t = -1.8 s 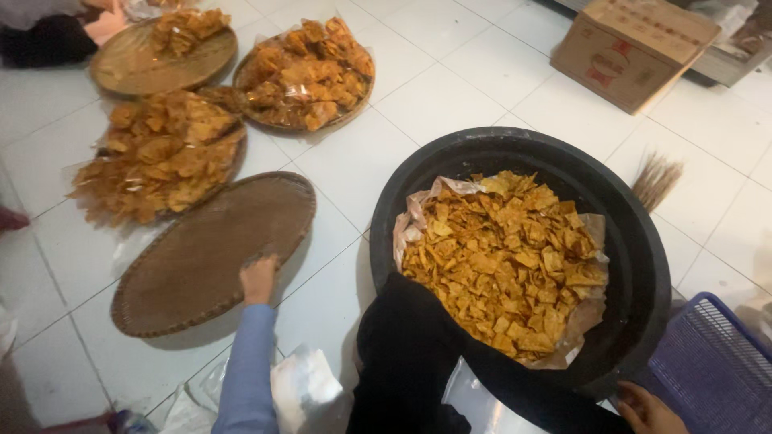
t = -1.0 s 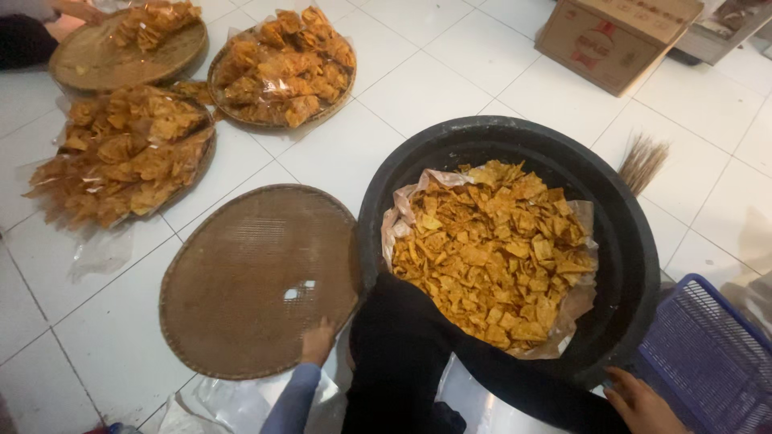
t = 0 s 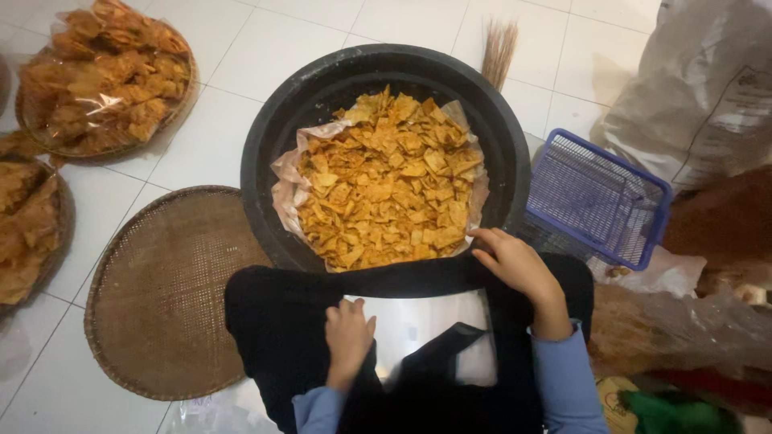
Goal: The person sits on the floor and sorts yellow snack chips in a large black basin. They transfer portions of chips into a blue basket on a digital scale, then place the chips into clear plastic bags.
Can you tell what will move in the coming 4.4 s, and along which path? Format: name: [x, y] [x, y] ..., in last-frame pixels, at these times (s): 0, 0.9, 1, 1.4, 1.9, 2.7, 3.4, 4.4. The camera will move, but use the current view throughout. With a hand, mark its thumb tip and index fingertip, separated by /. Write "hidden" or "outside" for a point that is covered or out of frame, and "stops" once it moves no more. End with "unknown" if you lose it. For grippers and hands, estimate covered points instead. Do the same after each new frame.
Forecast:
small clear plastic bag: [420, 332] [412, 326] [413, 324] [412, 300] [428, 314] [454, 252] [454, 250] [443, 261]
left hand: [372, 317]/[360, 295] [492, 315]/[472, 312] [481, 315]/[470, 315] [471, 321]/[472, 325] [379, 308]/[382, 316] [468, 272]/[469, 273] [458, 271]/[470, 261] [441, 276]/[444, 267]
right hand: [475, 251]/[471, 230] [474, 247]/[471, 228] [474, 248]/[471, 230] [484, 221]/[486, 205] [502, 208]/[505, 195] [496, 210]/[491, 201] [485, 213]/[480, 204] [478, 221]/[468, 217]

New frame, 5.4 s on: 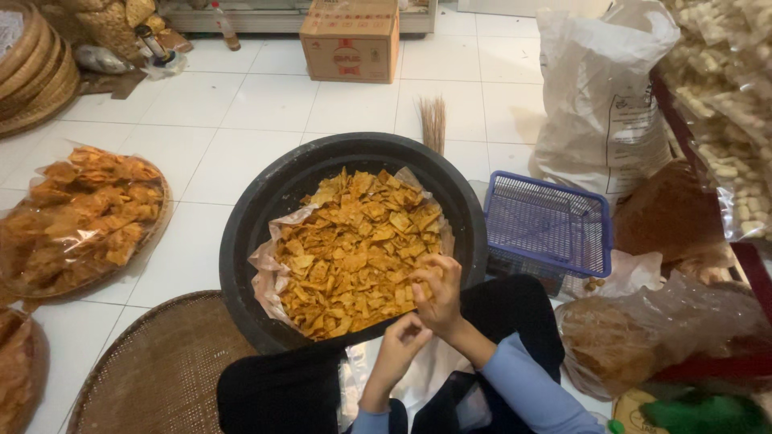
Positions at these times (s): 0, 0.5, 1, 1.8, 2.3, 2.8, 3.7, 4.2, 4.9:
small clear plastic bag: [420, 313] [420, 311] [422, 307] [381, 275] [321, 294] [316, 280] [335, 268] [337, 270] [341, 275]
left hand: [425, 331]/[422, 334] [422, 324]/[435, 321] [442, 355]/[429, 305] [391, 319]/[394, 307] [353, 315]/[359, 298] [364, 306]/[364, 295] [328, 269]/[329, 262] [326, 270]/[325, 274] [326, 268]/[327, 271]
right hand: [416, 284]/[417, 274] [418, 284]/[418, 274] [425, 281]/[424, 272] [410, 358]/[408, 353] [368, 334]/[364, 322] [350, 314]/[329, 295] [342, 345]/[339, 323] [349, 343]/[341, 327] [341, 274]/[335, 252]

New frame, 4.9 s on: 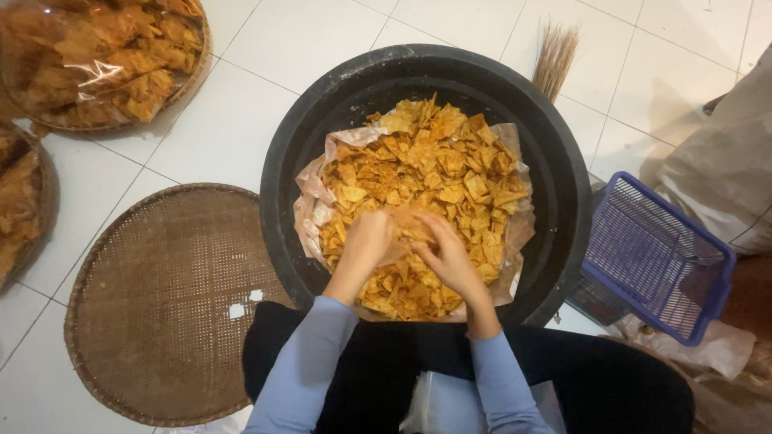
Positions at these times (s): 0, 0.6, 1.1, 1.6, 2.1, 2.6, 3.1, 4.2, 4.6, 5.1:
left hand: [390, 221]/[388, 223] [387, 226]/[380, 225] [389, 234]/[386, 235] [390, 239]/[387, 243] [382, 225]/[381, 223] [376, 226]/[377, 215] [403, 248]/[384, 203] [400, 239]/[391, 225] [398, 240]/[381, 209] [405, 247]/[380, 204]
right hand: [414, 244]/[415, 215] [407, 212]/[420, 186] [418, 258]/[418, 233] [438, 238]/[439, 215] [428, 230]/[434, 189] [436, 260]/[454, 234] [441, 265]/[452, 233] [422, 240]/[424, 215] [450, 217]/[460, 206] [425, 269]/[433, 233]

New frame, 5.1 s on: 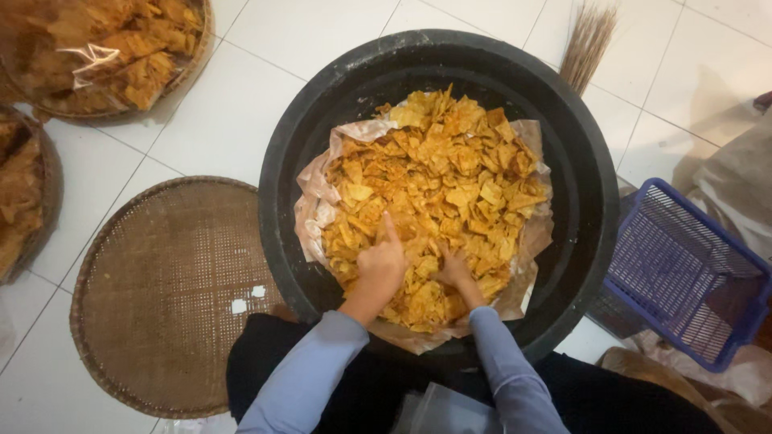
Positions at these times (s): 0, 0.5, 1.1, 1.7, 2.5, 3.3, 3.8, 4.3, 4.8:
small clear plastic bag: [414, 241] [420, 247] [414, 243] [414, 239] [408, 239] [408, 238] [413, 229] [444, 262] [455, 256]
left hand: [408, 259]/[381, 213] [412, 263]/[384, 216] [391, 253]/[385, 234] [388, 250]/[385, 246] [398, 251]/[389, 254] [379, 248]/[378, 250] [401, 243]/[404, 233] [422, 265]/[429, 254] [427, 272]/[433, 263]
right hand: [429, 274]/[438, 236] [451, 241]/[448, 225] [447, 214]/[451, 199] [422, 262]/[431, 241] [411, 241]/[415, 212] [446, 290]/[461, 274] [449, 299]/[453, 267] [448, 287]/[448, 269] [480, 243]/[492, 228]

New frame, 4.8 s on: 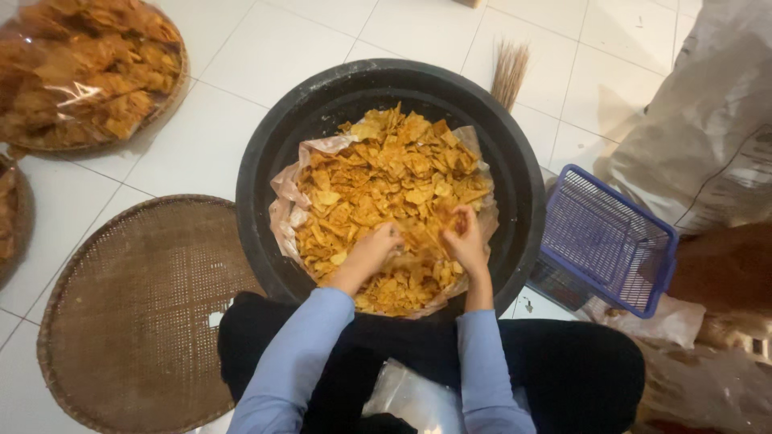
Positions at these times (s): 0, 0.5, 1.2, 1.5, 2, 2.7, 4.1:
small clear plastic bag: [421, 242] [406, 247] [421, 269] [434, 269] [418, 285] [430, 280] [571, 239]
left hand: [397, 255]/[401, 247] [381, 251]/[386, 244] [394, 265]/[393, 258] [404, 271]/[404, 264] [411, 276]/[408, 271] [416, 277]/[414, 271] [452, 331]/[458, 321]
right hand: [442, 232]/[450, 217] [429, 235]/[436, 236] [491, 268]/[490, 257] [484, 273]/[484, 259] [438, 305]/[429, 281] [447, 275]/[458, 269] [589, 249]/[595, 253]

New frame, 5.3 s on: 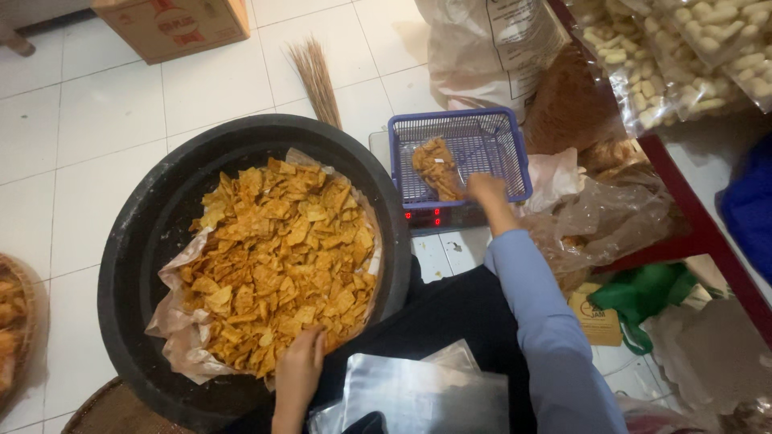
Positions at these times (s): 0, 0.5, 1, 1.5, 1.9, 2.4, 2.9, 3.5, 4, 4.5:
small clear plastic bag: [438, 169] [429, 168] [399, 202] [339, 321] [263, 343] outside outside hidden hidden hidden
stack of clear plastic bags: [422, 394] [422, 394] [422, 394] [422, 394] [422, 394] [422, 394] [422, 394] [422, 394] [407, 391] [404, 392]
left hand: [322, 337]/[319, 329] [306, 340]/[305, 334] [310, 337]/[309, 321] [334, 355]/[339, 345] [254, 351]/[255, 349] outside outside outside [493, 408]/[463, 353] [486, 408]/[469, 360]
right hand: [464, 191]/[469, 188] [448, 180]/[453, 177] [418, 178]/[416, 170] [347, 304]/[347, 299] [402, 270]/[402, 257] [415, 268]/[415, 257] [405, 267]/[403, 255] [395, 264]/[394, 253] [401, 262]/[401, 250] [399, 266]/[397, 254]

